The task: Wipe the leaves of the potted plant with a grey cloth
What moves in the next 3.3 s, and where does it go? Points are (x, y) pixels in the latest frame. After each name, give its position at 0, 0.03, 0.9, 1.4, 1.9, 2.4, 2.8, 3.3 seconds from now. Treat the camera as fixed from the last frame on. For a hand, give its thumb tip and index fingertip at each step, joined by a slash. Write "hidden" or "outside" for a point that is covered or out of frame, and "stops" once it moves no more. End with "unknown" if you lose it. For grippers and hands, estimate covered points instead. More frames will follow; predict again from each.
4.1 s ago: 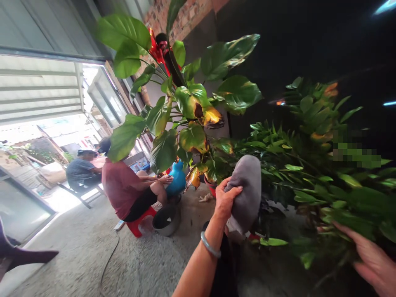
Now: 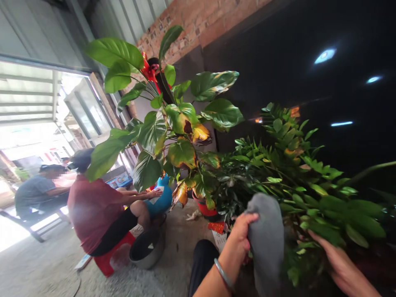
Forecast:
grey cloth: (267, 241) (272, 249) (290, 240) (280, 258) (282, 273) (278, 253) (279, 230) (260, 220)
left hand: (259, 217)/(258, 214) (264, 226)/(263, 222) (267, 230)/(265, 216) (273, 248)/(271, 239) (277, 268)/(270, 248) (277, 239)/(272, 224) (279, 225)/(274, 212) (261, 211)/(256, 199)

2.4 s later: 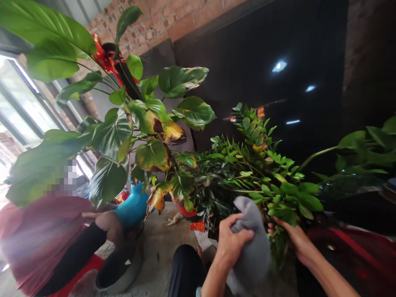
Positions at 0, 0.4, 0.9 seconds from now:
grey cloth: (251, 243) (251, 222) (235, 215)
left hand: (250, 231)/(245, 217) (250, 217)/(246, 205) (235, 206)/(231, 196)

